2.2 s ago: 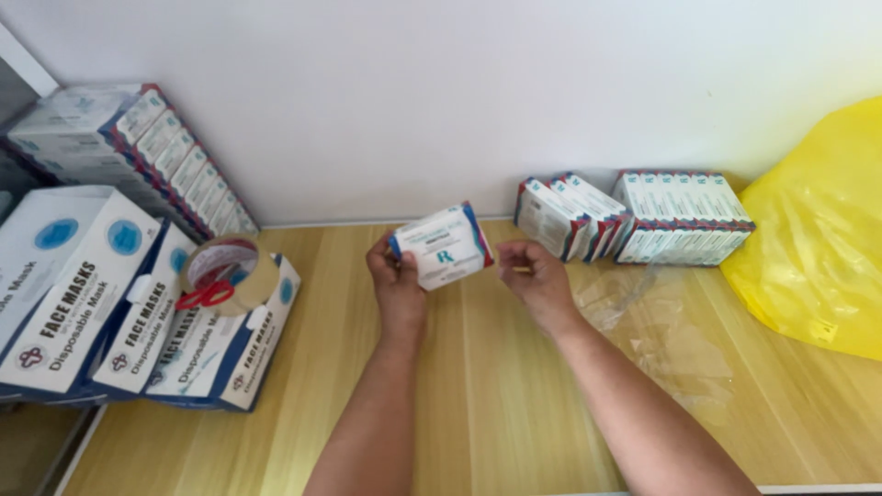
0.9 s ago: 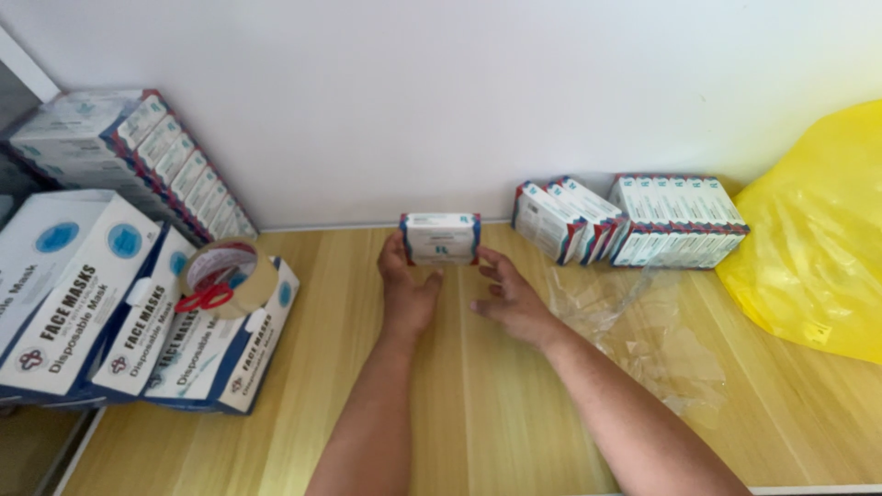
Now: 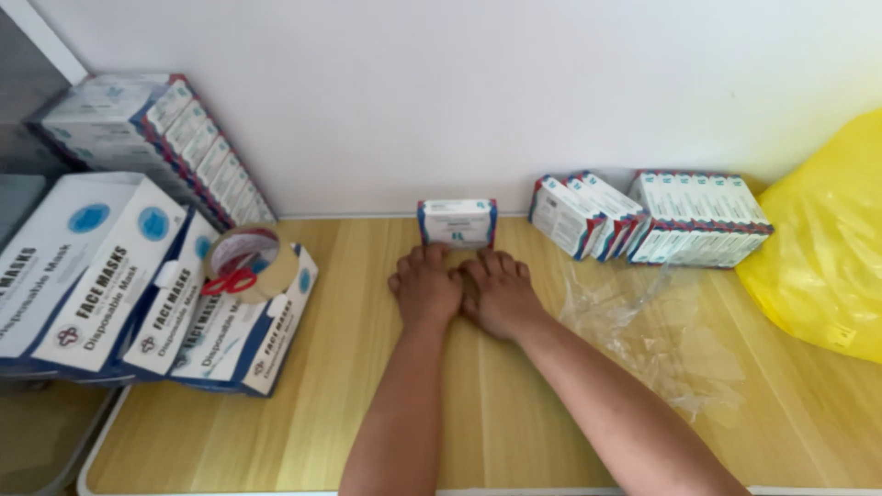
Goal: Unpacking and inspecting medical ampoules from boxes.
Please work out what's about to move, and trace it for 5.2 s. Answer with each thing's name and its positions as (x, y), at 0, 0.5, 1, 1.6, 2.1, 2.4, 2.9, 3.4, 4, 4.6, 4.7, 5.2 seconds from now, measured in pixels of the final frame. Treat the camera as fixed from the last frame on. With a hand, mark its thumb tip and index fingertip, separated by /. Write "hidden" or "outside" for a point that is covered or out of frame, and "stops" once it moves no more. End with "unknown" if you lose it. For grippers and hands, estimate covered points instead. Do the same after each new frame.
white medicine box with red and blue edges: (458, 225) (455, 202) (462, 194) stops
white medicine box with red and blue edges: (564, 218) (564, 218) (564, 218) (562, 223) (526, 256) (506, 269) (499, 253) (508, 259) (509, 244) (510, 262) (511, 263) (516, 256)
left hand: (454, 273)/(442, 251) (441, 253)/(432, 229) (459, 249)/(455, 247) (556, 226)/(517, 196) (494, 235)/(482, 233) (440, 258)/(468, 252) (475, 263)/(459, 222) (477, 258)/(472, 235) (483, 271)/(474, 243) (486, 266)/(479, 235) (485, 268)/(479, 235) (452, 241)/(470, 241)
right hand: (465, 296)/(464, 266) (450, 267)/(461, 241) (483, 276)/(480, 272) (575, 262)/(604, 220) (554, 261)/(572, 223) (539, 283)/(536, 255) (563, 257)/(558, 232) (545, 262)/(541, 253) (580, 231)/(571, 223) (557, 257)/(545, 240) (555, 258)/(545, 241) (552, 267)/(550, 246)

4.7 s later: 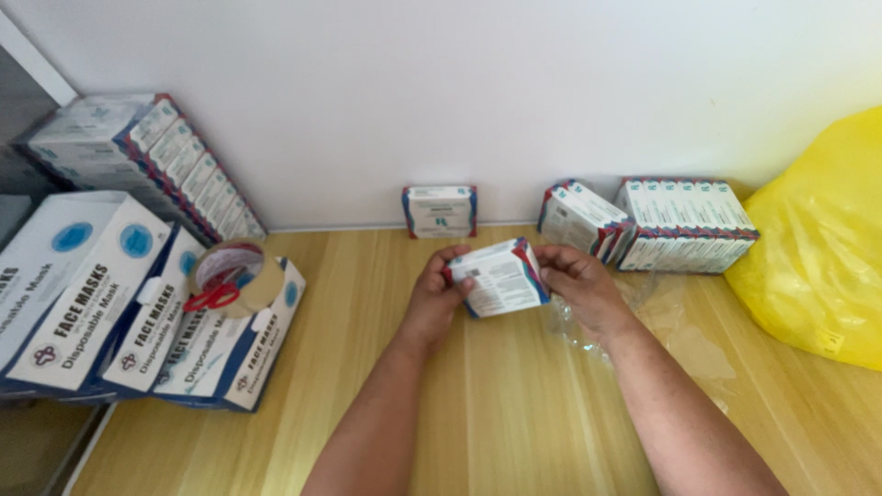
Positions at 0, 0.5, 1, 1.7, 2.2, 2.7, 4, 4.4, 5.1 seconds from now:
white medicine box with red and blue edges: (498, 278) (502, 271) (482, 277) (501, 268) (512, 278) (492, 262) (478, 265) (489, 275) (492, 282)
left hand: (474, 283)/(467, 251) (440, 257)/(459, 256) (461, 269)/(452, 243) (474, 282)/(456, 256) (489, 284)/(492, 271) (467, 269)/(470, 260) (446, 264)/(456, 251) (459, 273)/(464, 256) (459, 268)/(462, 252)
right hand: (543, 272)/(533, 255) (540, 281)/(537, 261) (527, 284)/(530, 275) (530, 275)/(541, 248) (565, 253)/(553, 240) (540, 279)/(525, 255) (556, 285)/(528, 261) (535, 278)/(531, 254) (525, 291)/(517, 282)

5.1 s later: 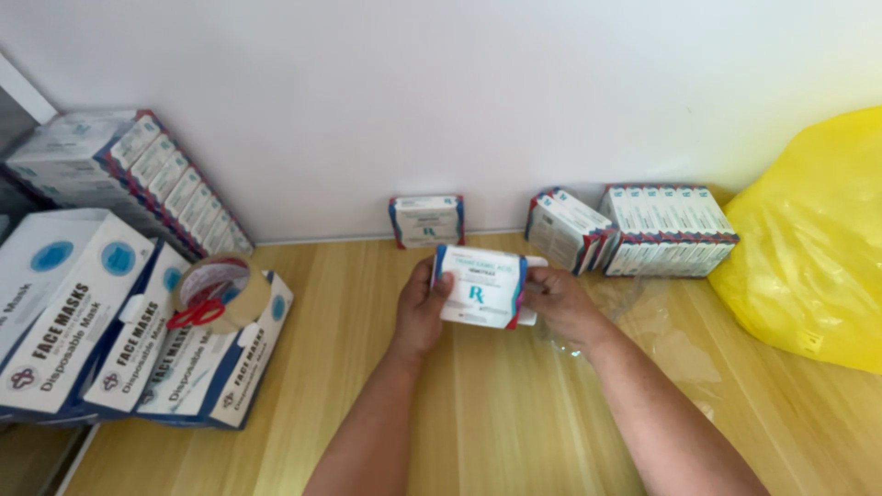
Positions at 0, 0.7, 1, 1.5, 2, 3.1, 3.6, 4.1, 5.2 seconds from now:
white medicine box with red and blue edges: (480, 287) (450, 277) (444, 273) (444, 292) (436, 292) stops
clear plastic tray of ampoules: hidden (512, 276) (515, 274) (531, 275) (498, 297) (478, 284) (485, 286) (496, 291) (500, 293)
folded white paper leaflet: hidden (523, 289) (534, 283) (552, 276) (513, 321) (535, 394) stops
left hand: (447, 274)/(450, 258) (420, 264)/(424, 268) (415, 263)/(419, 270) (425, 281)/(393, 253) (499, 290)/(501, 274) (481, 293)/(468, 268) (488, 295)/(471, 269) (499, 313)/(483, 276) (506, 313)/(486, 272)
right hand: (513, 295)/(505, 286) (541, 272)/(537, 274) (551, 266)/(549, 265) (566, 254)/(559, 260) (519, 286)/(507, 274) (507, 307)/(503, 273) (506, 304)/(503, 286) (506, 306)/(509, 294) (510, 307)/(507, 283)

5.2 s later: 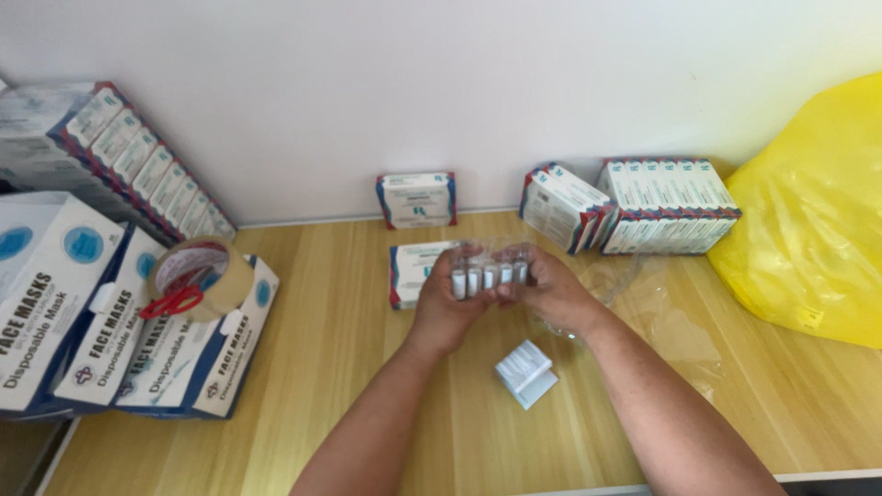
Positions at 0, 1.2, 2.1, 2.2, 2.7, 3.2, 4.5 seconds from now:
left hand: (496, 292)/(475, 251) (487, 310)/(486, 254) (483, 305)/(480, 254) (484, 299)/(480, 255) (489, 294)/(483, 255) (492, 293)/(479, 255) (480, 283)/(477, 259)

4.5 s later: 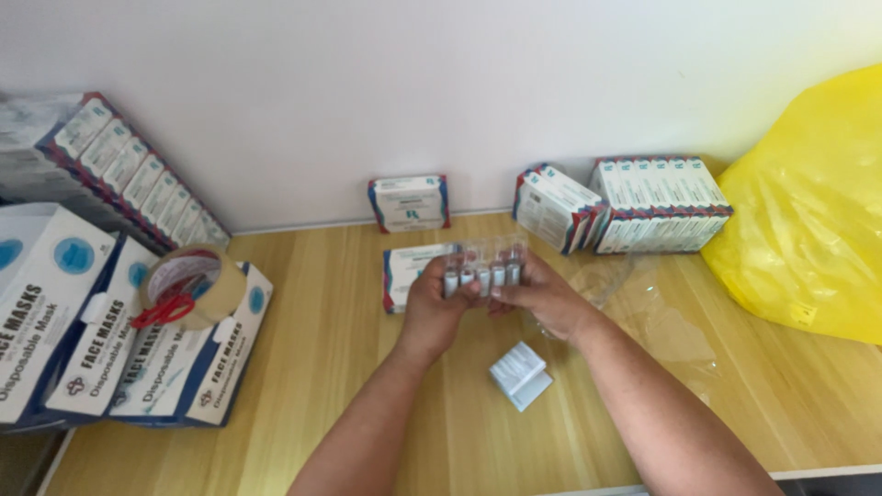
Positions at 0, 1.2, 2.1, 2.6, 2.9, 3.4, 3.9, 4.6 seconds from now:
clear plastic tray of ampoules: (484, 270) (491, 260) (490, 260) (488, 261) (487, 259) (426, 230) (447, 240) (488, 258)
folded white paper leaflet: (520, 376) (520, 376) (520, 376) (520, 376) (520, 376) (521, 377) (497, 290) (483, 270)
left hand: (474, 284)/(471, 259) (470, 282)/(474, 250) (458, 266)/(468, 248) (468, 275)/(466, 246) (470, 278)/(464, 252) (400, 246)/(406, 231) (418, 252)/(426, 241) (471, 274)/(468, 252)
right hand: (496, 288)/(493, 264) (508, 270)/(508, 250) (503, 275)/(504, 252) (499, 278)/(503, 253) (498, 279)/(500, 254) (500, 365)/(483, 318) (496, 286)/(505, 273) (495, 273)/(514, 226)

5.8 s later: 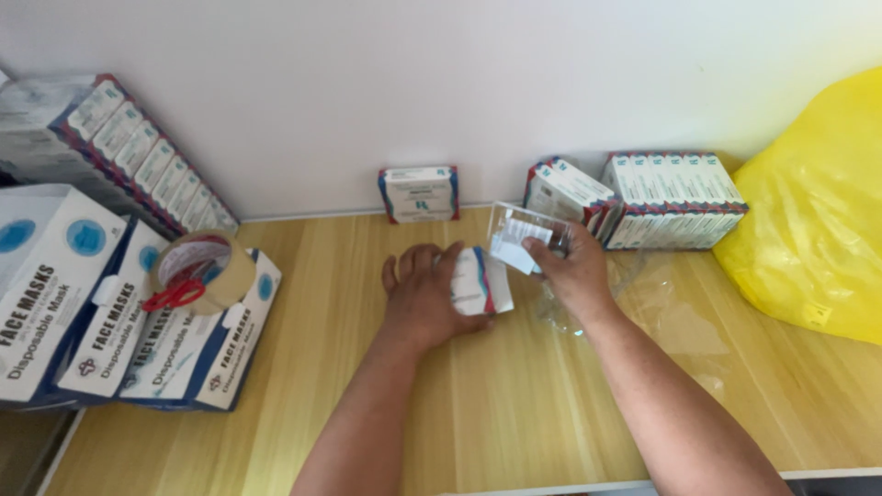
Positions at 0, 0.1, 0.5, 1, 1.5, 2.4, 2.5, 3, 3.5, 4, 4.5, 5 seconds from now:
white medicine box with red and blue edges: (456, 282) (453, 280) (447, 263) (439, 264) (429, 273) (451, 277) (452, 280) (453, 276) (462, 278) (469, 282) (465, 272) (500, 261)
clear plastic tray of ampoules: (531, 231) (530, 231) (524, 254) (523, 260) (523, 260) (531, 258) (529, 267) (528, 257) (523, 260) (525, 266) hidden hidden
folded white paper leaflet: (518, 245) (517, 245) (514, 270) (517, 270) (520, 258) (525, 283) (525, 293) (521, 279) (518, 284) (522, 280) hidden hidden
left hand: (485, 331)/(457, 249) (484, 327)/(454, 242) (476, 303)/(444, 226) (474, 285)/(452, 227) (482, 297)/(462, 236) (488, 305)/(462, 241) (490, 309)/(465, 241) (497, 304)/(471, 238) (494, 304)/(465, 237) (504, 310)/(477, 243) (497, 299)/(459, 234) (510, 308)/(451, 227)
right hand: (528, 242)/(537, 233) (528, 241)/(538, 232) (520, 265)/(537, 250) (522, 263)/(535, 249) (530, 250)/(537, 237) (529, 279)/(540, 226) (529, 285)/(537, 228) (526, 270)/(554, 209) (507, 271)/(533, 214) (508, 260)/(543, 216) (500, 274)/(502, 263) (510, 266)/(554, 214)

